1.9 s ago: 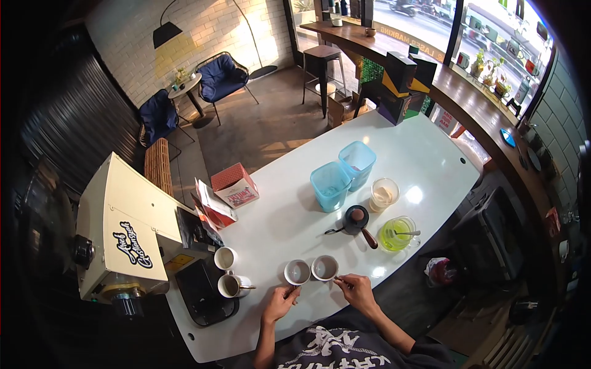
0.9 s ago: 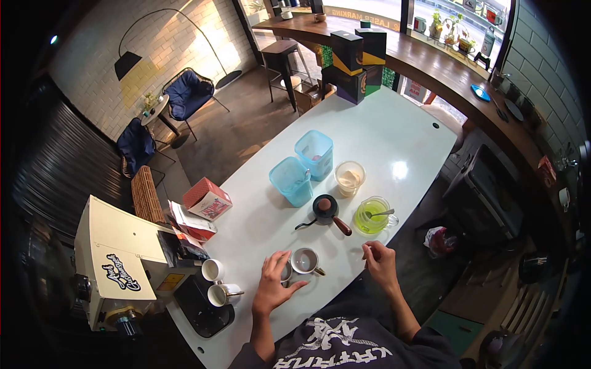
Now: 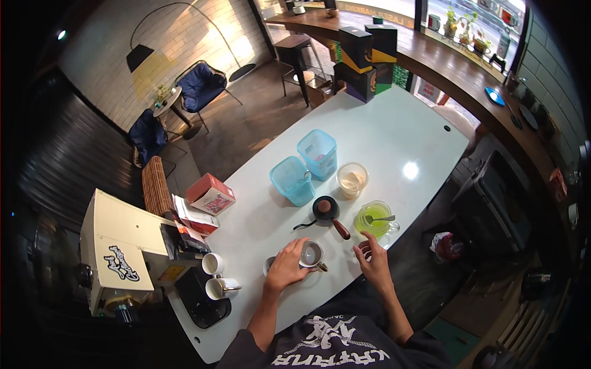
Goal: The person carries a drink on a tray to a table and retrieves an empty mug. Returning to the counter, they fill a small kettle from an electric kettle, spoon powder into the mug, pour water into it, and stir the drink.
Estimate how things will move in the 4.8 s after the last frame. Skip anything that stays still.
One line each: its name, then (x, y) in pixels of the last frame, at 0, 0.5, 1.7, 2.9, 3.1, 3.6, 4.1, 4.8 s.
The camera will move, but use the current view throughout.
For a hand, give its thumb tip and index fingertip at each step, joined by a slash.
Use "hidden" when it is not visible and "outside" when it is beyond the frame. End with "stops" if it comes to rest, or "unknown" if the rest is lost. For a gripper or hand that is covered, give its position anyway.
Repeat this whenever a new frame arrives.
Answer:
small black gooseneck kettle: (325, 211) (325, 211) (322, 206) (340, 218) (362, 229) (439, 232) (429, 183) (419, 175)
round black lid with brown knob: (324, 206) (324, 206) (322, 202) (349, 214) (375, 228) (448, 229) (429, 178) (417, 172)
left hand: (315, 268)/(307, 237) (301, 275)/(283, 236) (294, 269)/(281, 248) (281, 275)/(278, 258) (335, 293)/(344, 276) (426, 259)/(431, 254) (435, 202)/(437, 198) (421, 191)/(425, 190)
right hand: (357, 248)/(361, 234) (346, 241)/(352, 216) (331, 227)/(324, 194) (346, 243)/(362, 209) (367, 255)/(397, 225) (443, 249)/(464, 233) (439, 196)/(449, 176) (430, 188)/(438, 165)

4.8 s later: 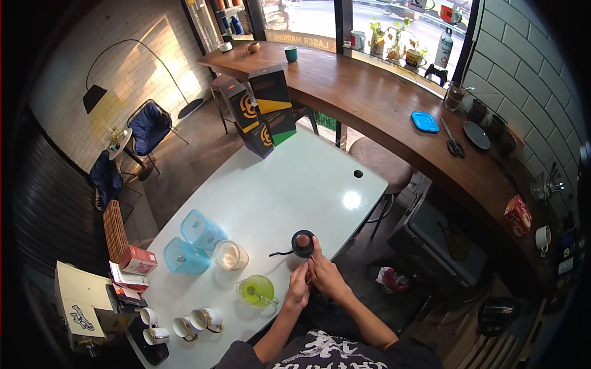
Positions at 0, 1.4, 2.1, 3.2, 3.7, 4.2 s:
small black gooseneck kettle: (304, 244) (314, 237) (427, 272) (474, 304) stops
round black lid with brown knob: (303, 241) (337, 224) stops
left hand: (304, 263)/(312, 260) (316, 258)/(324, 261) (418, 279)/(416, 290) (469, 305)/(464, 314) stops
right hand: (310, 263)/(320, 237) (336, 230)/(347, 220) (476, 323)/(480, 324) (495, 323)/(493, 325) (491, 325)/(492, 329) (489, 326)/(490, 329)

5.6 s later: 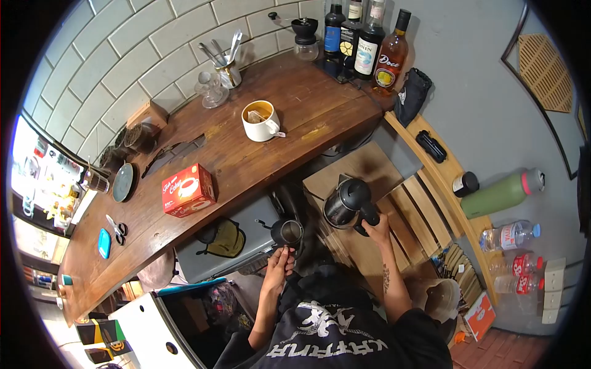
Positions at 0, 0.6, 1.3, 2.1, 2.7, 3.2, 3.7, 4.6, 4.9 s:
small black gooseneck kettle: (287, 233) (289, 244) (237, 279) (207, 322) (210, 325) (210, 325) (212, 322) (219, 319) (218, 319)
steel and black electric kettle: (348, 203) (353, 198) (292, 262) (224, 330) (227, 321) stops
left hand: (286, 248)/(292, 251) (287, 258)/(295, 261) (233, 291)/(248, 295) (208, 331)/(218, 331) (214, 333)/(221, 332) (214, 333)/(221, 332) (216, 330)/(223, 330) (221, 329)/(228, 329) (221, 328)/(227, 328)
right hand: (362, 221)/(367, 223) (370, 218)/(373, 221) (334, 262)/(335, 256) (248, 316)/(247, 311) (243, 311)/(238, 294) (240, 308)/(235, 290) (236, 310)/(232, 291) unknown

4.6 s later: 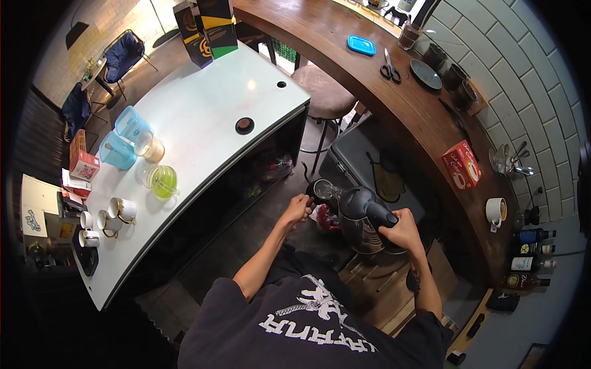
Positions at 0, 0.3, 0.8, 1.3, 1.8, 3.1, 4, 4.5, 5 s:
small black gooseneck kettle: (320, 191) (322, 190) (326, 189) (325, 190) (327, 190) (339, 194) (297, 168) (243, 148) (215, 135)
steel and black electric kettle: (361, 218) (361, 218) (358, 216) (356, 215) (358, 214) (412, 227) (410, 222) (383, 204) (369, 194)
left hand: (307, 194)/(310, 202) (309, 194)/(312, 202) (311, 192)/(315, 200) (310, 194)/(314, 202) (312, 194)/(316, 201) (323, 198)/(326, 206) (279, 177)/(286, 187) (229, 159)/(236, 166) (204, 145)/(210, 150)

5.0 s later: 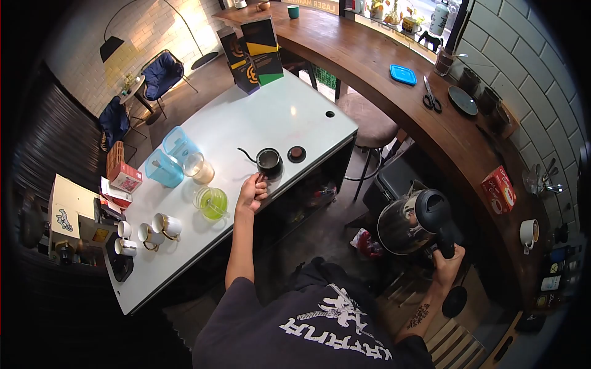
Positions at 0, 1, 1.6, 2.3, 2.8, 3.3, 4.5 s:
steel and black electric kettle: (415, 222) (442, 236) (471, 279) (480, 274) (477, 262) (475, 265) (483, 278)
olive and dark grey cloth: (429, 205) (429, 205) (432, 209) (453, 238) (436, 228) (442, 222) (441, 264)
left hand: (257, 171)/(264, 177) (272, 193)/(287, 213) (433, 225)/(432, 212) (463, 228)/(466, 232) (436, 225)/(440, 228) (449, 212)/(453, 232) (453, 250)/(455, 257)
right hand: (433, 252)/(445, 242) (451, 269)/(463, 265) (466, 312)/(470, 310) (476, 304)/(478, 304) (478, 293)/(478, 295) (475, 297)/(475, 301) (481, 305)/(481, 305)

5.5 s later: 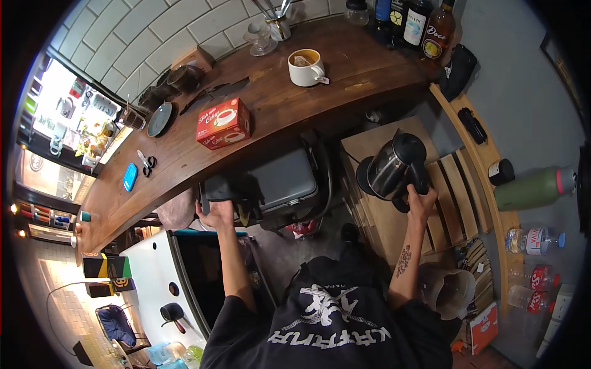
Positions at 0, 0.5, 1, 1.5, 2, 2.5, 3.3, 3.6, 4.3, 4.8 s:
steel and black electric kettle: (395, 166) (384, 164) (382, 168) (382, 168) (379, 175) (379, 175) (379, 175) (379, 175) hidden hidden
olive and dark grey cloth: (231, 192) (243, 196) (247, 197) stops
left hand: (198, 200)/(209, 180) (231, 185)/(234, 181) (241, 181)/(238, 179) (241, 184)/(236, 182) (243, 224)/(240, 218) (232, 284)/(231, 279) (198, 308)/(205, 307) (181, 303)/(191, 303) (173, 329)/(172, 329) (176, 330)/(173, 329)
right hand: (409, 185)/(411, 184) (396, 182)/(396, 182) (396, 187)/(397, 187) (397, 185)/(400, 186) (405, 188)/(426, 177) (288, 225)/(291, 210) (223, 252)/(222, 248) (192, 252)/(192, 249) (166, 291)/(161, 286) (170, 294)/(165, 288)

